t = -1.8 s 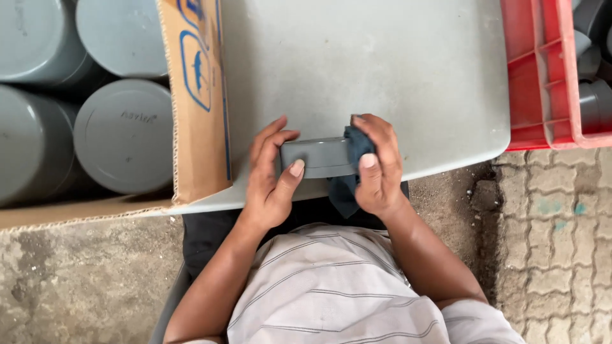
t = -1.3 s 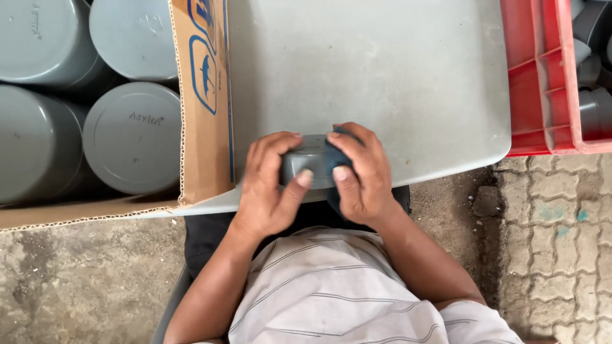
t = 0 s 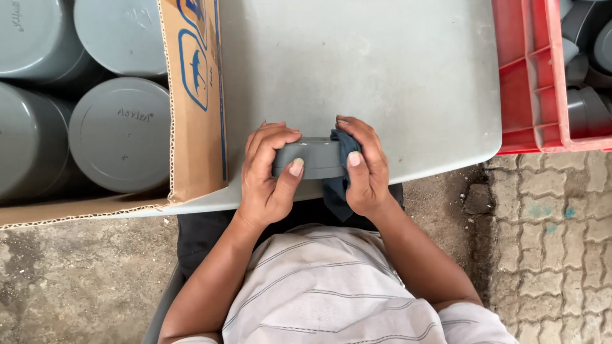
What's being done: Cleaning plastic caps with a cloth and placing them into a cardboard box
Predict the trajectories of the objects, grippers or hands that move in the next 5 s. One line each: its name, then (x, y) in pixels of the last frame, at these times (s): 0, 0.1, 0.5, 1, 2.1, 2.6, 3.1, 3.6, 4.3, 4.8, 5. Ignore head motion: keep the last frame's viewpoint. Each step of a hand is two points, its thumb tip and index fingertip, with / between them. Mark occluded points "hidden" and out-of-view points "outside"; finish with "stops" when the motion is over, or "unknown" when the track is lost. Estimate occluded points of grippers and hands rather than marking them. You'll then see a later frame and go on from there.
gray plastic cap: (311, 159) (312, 158) (301, 159) (308, 164) (310, 175) (310, 166) (314, 166) (316, 169) (312, 165) (317, 163) (319, 164)
dark blue cloth: (342, 167) (341, 168) (338, 165) (336, 162) (332, 167) (334, 167) (340, 163) (347, 167) (334, 171) (349, 179) (345, 168)
left hand: (296, 162)/(296, 137) (298, 162)/(301, 140) (283, 170)/(286, 136) (293, 175)/(292, 142) (310, 194)/(306, 153) (322, 187)/(312, 145) (325, 177)/(316, 143) (311, 174)/(314, 148) (317, 173)/(325, 142) (332, 175)/(332, 140) (323, 166)/(333, 130)
right hand: (359, 152)/(341, 124) (360, 152)/(341, 124) (350, 152)/(335, 125) (340, 170)/(328, 138) (334, 185)/(326, 148) (330, 184)/(332, 143) (340, 181)/(339, 147) (350, 184)/(347, 152) (330, 196)/(330, 156) (339, 200)/(355, 169) (335, 191)/(352, 161)

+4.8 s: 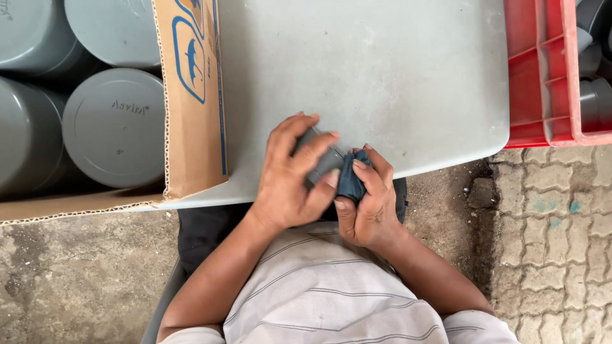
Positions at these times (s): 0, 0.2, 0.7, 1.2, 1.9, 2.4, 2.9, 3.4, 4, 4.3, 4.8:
gray plastic cap: (319, 159) (322, 161) (318, 162) (321, 153) (317, 159) (315, 161) (304, 154) (301, 151) (305, 154) (312, 142) (318, 182)
dark blue cloth: (353, 176) (349, 164) (348, 169) (356, 171) (345, 166) (347, 182) (340, 171) (335, 169) (337, 175) (352, 143) (323, 133)
left hand: (335, 172)/(336, 136) (326, 162)/(336, 125) (328, 169)/(343, 134) (323, 160)/(323, 122) (326, 170)/(334, 140) (294, 152)/(297, 123) (291, 155)/(283, 117) (291, 152)/(284, 116) (291, 152)/(284, 113) (296, 150)/(287, 115) (295, 149)/(304, 136)
right hand: (342, 197)/(358, 165) (338, 188)/(356, 158) (334, 198)/(345, 175) (346, 191)/(356, 178) (337, 193)/(341, 172) (331, 207)/(341, 193) (328, 196)/(332, 183) (321, 196)/(326, 181) (323, 201)/(331, 187) (349, 149)/(353, 123) (312, 144)/(310, 129)

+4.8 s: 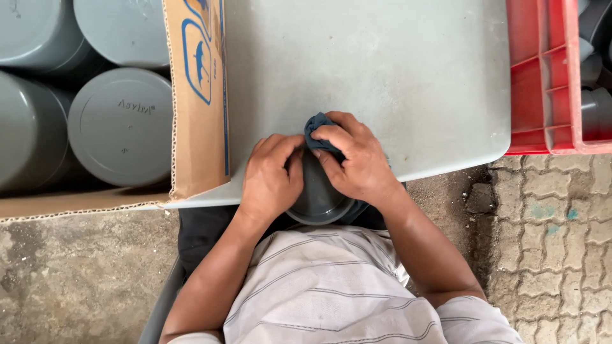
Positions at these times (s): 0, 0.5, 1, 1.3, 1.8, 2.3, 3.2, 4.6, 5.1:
gray plastic cap: (319, 185) (315, 172) (317, 171) (319, 170) (323, 168) (325, 169) (321, 165) (318, 164) (317, 162)
dark blue cloth: (325, 137) (336, 138) (333, 136) (331, 135) (331, 133) (335, 133) (336, 129) (328, 126) (328, 125)
left hand: (297, 152)/(306, 139) (299, 137)/(299, 129) (302, 135)/(302, 133) (303, 132)/(299, 120) (301, 136)/(307, 120) (305, 145)/(292, 141) (295, 141)/(304, 129) (295, 133)/(307, 117) (294, 134)/(304, 117)
right hand: (314, 147)/(312, 132) (332, 146)/(338, 128) (327, 147)/(324, 147) (322, 139)/(328, 129) (320, 137)/(327, 123) (324, 138)/(334, 125) (326, 134)/(344, 125) (313, 133)/(331, 124) (316, 132)/(336, 126)

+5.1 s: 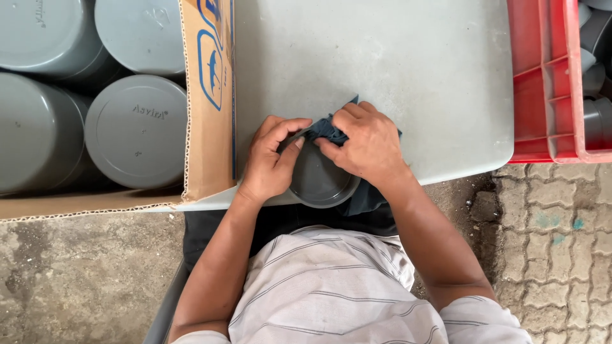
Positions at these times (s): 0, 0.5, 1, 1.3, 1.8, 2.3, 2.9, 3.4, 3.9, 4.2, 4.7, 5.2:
dark blue cloth: (333, 131) (324, 135) (335, 133) (335, 129) (332, 129) (332, 134) (336, 132) (337, 137) (334, 140) (344, 136) (344, 134) (342, 129)
left hand: (300, 139)/(310, 123) (303, 140)/(306, 123) (305, 149)/(307, 116) (291, 139)/(305, 116) (300, 141)/(307, 123) (296, 148)/(309, 131) (298, 140)/(303, 125) (301, 146)/(308, 126) (305, 149)/(308, 132) (292, 139)/(296, 121) (293, 138)/(303, 127) (296, 142)/(302, 135)
right hand: (321, 138)/(341, 132) (312, 144)/(323, 131) (326, 140)/(338, 128) (324, 136)/(333, 119) (320, 140)/(331, 126) (322, 143)/(324, 121) (327, 142)/(337, 126) (325, 142)/(330, 131) (320, 147)/(324, 133) (333, 145)/(348, 134) (336, 144)/(350, 136) (332, 139)/(344, 124)

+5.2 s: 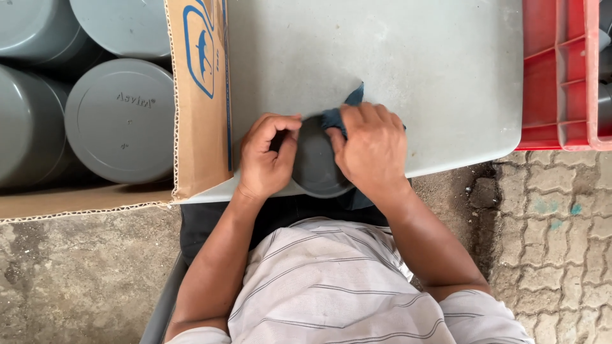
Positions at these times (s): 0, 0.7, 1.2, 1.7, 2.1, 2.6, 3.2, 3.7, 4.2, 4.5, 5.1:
gray plastic cap: (323, 156) (316, 145) (317, 147) (314, 147) (318, 147) (316, 153) (318, 143) (322, 158) (325, 149) (332, 154) (324, 158)
dark blue cloth: (342, 118) (341, 120) (339, 133) (344, 141) (345, 143) (362, 143) (345, 140) (370, 139) (370, 153) (370, 146) (367, 145)
left hand: (294, 132)/(301, 124) (284, 130)/(294, 114) (282, 128)/(288, 104) (284, 126)/(291, 111) (284, 126)/(294, 104) (284, 128)/(299, 111) (283, 127)/(291, 110) (297, 126)/(297, 110) (286, 128)/(300, 129) (300, 137)/(294, 121) (294, 133)/(305, 111)
right hand: (332, 128)/(344, 112) (323, 136)/(343, 122) (294, 195)/(320, 134) (275, 194)/(326, 134) (289, 200)/(323, 142) (277, 218)/(286, 152) (283, 206)/(314, 138) (290, 226)/(298, 145) (277, 216)/(329, 150) (289, 209)/(331, 138) (289, 244)/(295, 170)

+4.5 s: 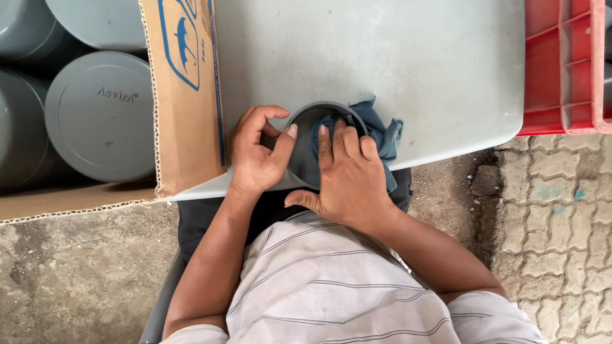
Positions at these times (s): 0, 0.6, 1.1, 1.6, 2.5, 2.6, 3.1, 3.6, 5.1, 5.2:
gray plastic cap: (326, 145) (318, 150) (322, 138) (323, 138) (318, 134) (321, 133) (317, 143) stops
dark blue cloth: (365, 136) (362, 135) (363, 122) (369, 123) (361, 120) (363, 119) (360, 124) (370, 131) (362, 126) (362, 126)
left hand: (293, 129)/(286, 112) (286, 125)/(296, 101) (308, 145)/(306, 115) (320, 188)/(311, 111) (327, 176)/(308, 114) (321, 178)/(306, 115) (330, 194)/(308, 116) (332, 182)/(298, 111) (323, 191)/(300, 108) (325, 186)/(301, 108)
right hand: (284, 203)/(326, 129) (284, 238)/(290, 162) (281, 203)/(316, 122) (290, 215)/(305, 129) (295, 216)/(314, 137) (290, 210)/(316, 121) (281, 232)/(292, 157) (276, 227)/(316, 143) (266, 208)/(295, 129) (268, 207)/(308, 126)

